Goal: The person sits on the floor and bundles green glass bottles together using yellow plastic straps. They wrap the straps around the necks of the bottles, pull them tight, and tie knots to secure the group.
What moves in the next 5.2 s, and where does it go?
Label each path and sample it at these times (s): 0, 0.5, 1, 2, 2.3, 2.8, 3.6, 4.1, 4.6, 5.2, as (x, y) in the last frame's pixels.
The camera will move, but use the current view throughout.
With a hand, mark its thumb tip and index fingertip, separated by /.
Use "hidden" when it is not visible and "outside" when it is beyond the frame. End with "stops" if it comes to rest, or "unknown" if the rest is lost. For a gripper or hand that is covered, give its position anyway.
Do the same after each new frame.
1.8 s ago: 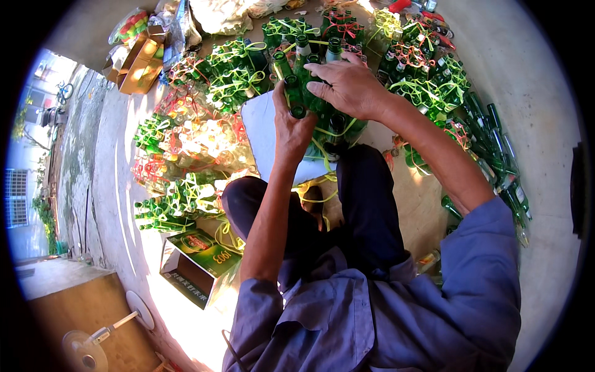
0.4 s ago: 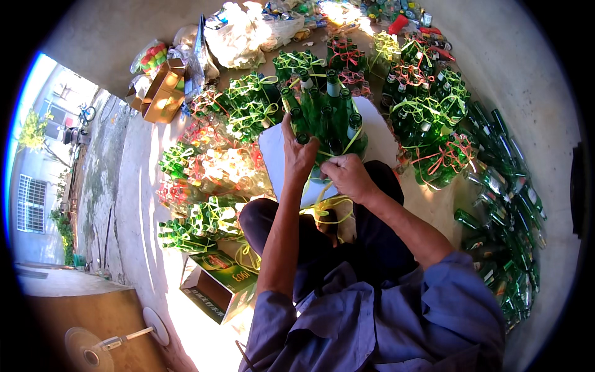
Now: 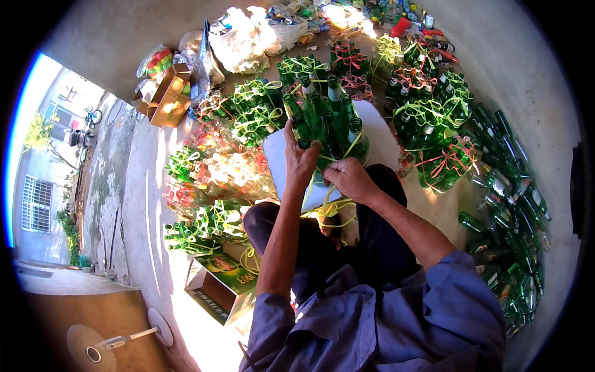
yellow plastic strap: (342, 158) (343, 158) (341, 160) (335, 156) (337, 149) (345, 154) (348, 144) (349, 143) (351, 142) (339, 147)
left hand: (317, 145)/(296, 123) (313, 129)/(297, 111) (302, 133)/(303, 113) (307, 133)/(305, 111) (307, 133)/(304, 112) (307, 135)/(304, 112) (344, 151)/(340, 117) (340, 152)/(346, 116) (345, 151)/(359, 117) (313, 137)/(322, 128)
right hand: (326, 172)/(329, 184) (324, 174)/(329, 184) (325, 177)/(330, 186) (344, 147)/(356, 149) (342, 134)/(358, 136) (354, 148)/(362, 150) (345, 151)/(350, 156) (344, 150)/(352, 161) (344, 157)/(353, 170) (347, 157)/(348, 163)

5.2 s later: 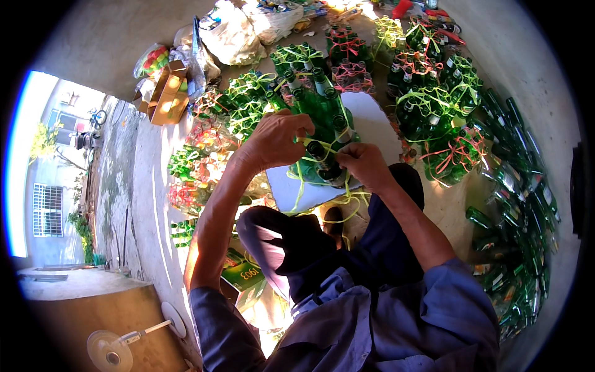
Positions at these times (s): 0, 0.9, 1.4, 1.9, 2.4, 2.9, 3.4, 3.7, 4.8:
yellow plastic strap: (329, 149) (324, 143) (323, 142) (329, 143) (331, 142) (331, 142) (332, 141) (331, 139) (338, 139)
left hand: (298, 141)/(308, 130) (299, 110)/(306, 107) (300, 109)/(303, 107) (294, 114)/(304, 113) (296, 117)/(304, 113) (296, 114)/(308, 111) (294, 116)/(308, 112) (299, 108)/(303, 102) (339, 146)/(305, 101)
right hand: (338, 158)/(340, 164) (338, 154)/(338, 163) (338, 155)/(339, 165) (349, 147)/(350, 157) (353, 145)/(356, 155) (353, 146)/(356, 156) (358, 141)/(360, 152) (359, 137)/(360, 146) (359, 135)/(360, 144)

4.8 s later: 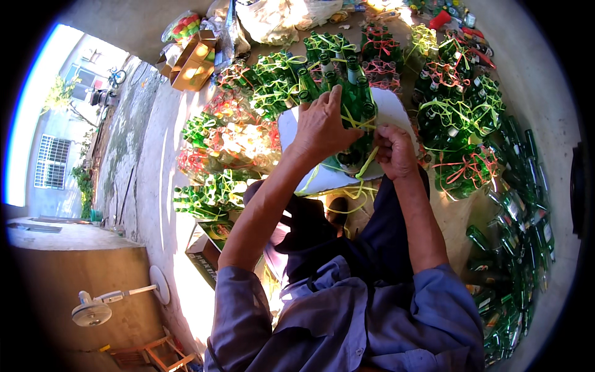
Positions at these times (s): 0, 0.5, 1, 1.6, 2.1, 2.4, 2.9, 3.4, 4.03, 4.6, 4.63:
yellow plastic strap: (361, 127) (366, 132) (371, 135) (362, 117) (365, 122) (367, 121) (365, 121) (355, 115) (347, 114) stops
left hand: (361, 134)/(335, 85) (350, 129)/(336, 93) (348, 125)/(339, 95) (350, 128)/(342, 98) (353, 126)/(352, 91) (358, 124)/(361, 89) (352, 122)/(363, 91) (342, 111)/(349, 94) (329, 105)/(333, 100) (319, 99)/(323, 97) (319, 99)/(322, 98)
right hand: (382, 127)/(381, 136) (381, 137)/(382, 146) (388, 141)/(389, 152) (372, 100)/(377, 100) (370, 104)/(378, 115) (362, 110)/(375, 121) (360, 113)/(374, 115) (366, 115)/(369, 117) (364, 111)/(361, 114) stops

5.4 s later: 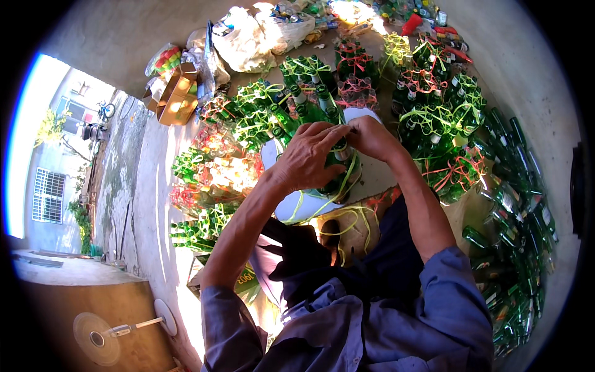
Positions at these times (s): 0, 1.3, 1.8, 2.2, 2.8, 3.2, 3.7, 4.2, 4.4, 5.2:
yellow plastic strap: (350, 166) (372, 144) (364, 138) (349, 127) (355, 124) (353, 134) (335, 135) (329, 137) (328, 137) (321, 129)
left hand: (336, 163)/(346, 127) (334, 154)/(346, 137) (335, 154)/(345, 139) (339, 154)/(347, 138) (342, 155)/(346, 140) (340, 158)/(346, 139) (329, 139)/(332, 122) (317, 119)/(323, 101) (317, 117)/(324, 100) (295, 117)/(296, 114)
right hand: (344, 135)/(352, 138) (364, 135)/(374, 140) (363, 127)/(376, 131) (347, 109)/(350, 108) (333, 105)/(343, 103) (337, 106)/(336, 112) (338, 115)/(337, 120) (334, 115)/(341, 122) (335, 115)/(346, 122) (334, 109)/(337, 119)

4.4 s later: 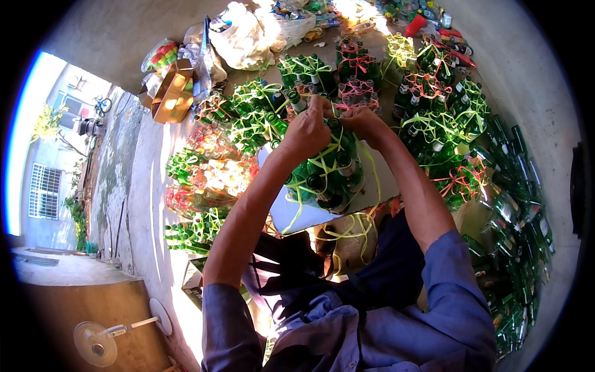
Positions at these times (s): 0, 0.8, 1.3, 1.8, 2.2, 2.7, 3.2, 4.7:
yellow plastic strap: (329, 145) (322, 137) (322, 138) (326, 134) (338, 157) (345, 111) (347, 101) (331, 154)
left hand: (318, 124)/(326, 106) (294, 124)/(296, 120) (286, 117)/(291, 116) (308, 119)/(304, 106) (342, 136)/(344, 115) (342, 139)/(340, 123) (349, 137)/(344, 121) (327, 113)/(317, 115)
right hand: (337, 122)/(348, 129) (336, 116)/(339, 126) (338, 115)/(343, 123) (348, 103)/(361, 107) (354, 105)/(356, 107) (356, 100)/(357, 104) (355, 92)/(358, 91) (324, 105)/(335, 107)

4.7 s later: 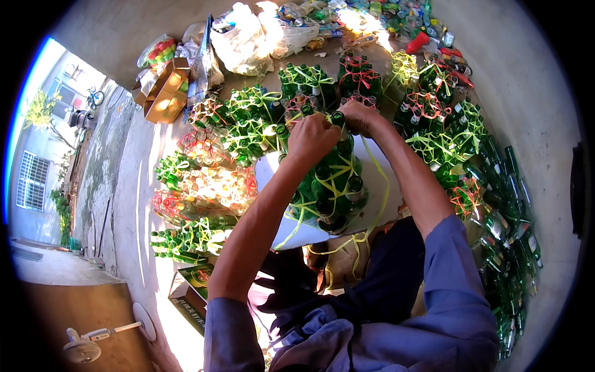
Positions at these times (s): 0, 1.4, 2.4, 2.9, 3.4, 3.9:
yellow plastic strap: (335, 171) (332, 171) (329, 172) (330, 163) (329, 159) (326, 159)
left hand: (335, 130)/(323, 130) (330, 124)/(327, 123) (323, 121)/(320, 116) (320, 131)/(317, 130) (320, 147)/(315, 148) (303, 149)/(303, 153)
right hand: (331, 120)/(341, 123) (344, 125)/(343, 128) (337, 140)/(341, 136) (335, 142)/(341, 138) stops

